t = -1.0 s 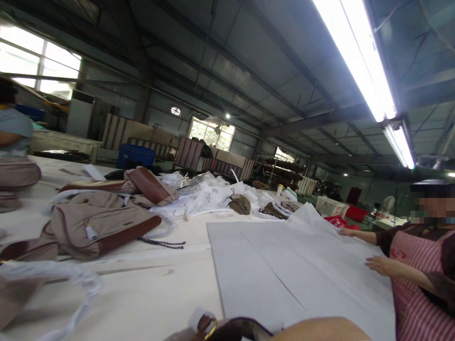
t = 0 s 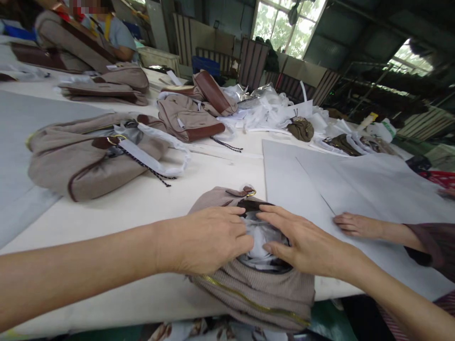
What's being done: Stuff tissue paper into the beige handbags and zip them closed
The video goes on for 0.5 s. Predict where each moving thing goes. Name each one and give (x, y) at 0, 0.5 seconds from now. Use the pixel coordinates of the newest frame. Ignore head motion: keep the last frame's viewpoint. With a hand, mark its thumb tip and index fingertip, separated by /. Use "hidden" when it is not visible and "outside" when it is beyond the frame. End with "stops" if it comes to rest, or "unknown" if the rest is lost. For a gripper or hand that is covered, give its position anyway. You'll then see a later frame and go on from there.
beige handbag with gold zipper: (249, 260) (245, 279)
crumpled white tissue paper: (259, 242) (246, 245)
left hand: (236, 248)/(234, 253) (212, 240)/(219, 239)
right hand: (270, 249)/(258, 217) (271, 263)/(267, 254)

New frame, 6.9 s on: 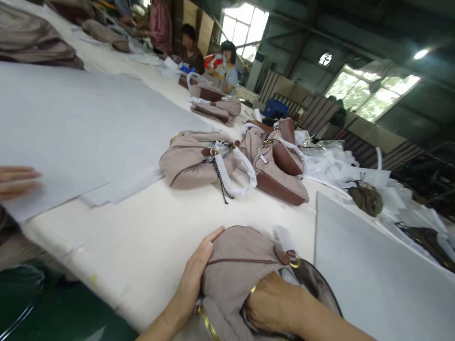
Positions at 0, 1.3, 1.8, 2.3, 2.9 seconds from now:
beige handbag with gold zipper: (245, 289) (272, 314) (271, 292) (246, 321) (254, 318)
crumpled white tissue paper: (288, 278) hidden hidden (255, 261) (265, 284)
left hand: (212, 241)/(223, 231) (289, 323)/(273, 322) unknown
right hand: (255, 309)/(254, 322) (318, 300)/(326, 307) (268, 299)/(272, 284) (300, 299)/(306, 315) (318, 307)/(320, 304)

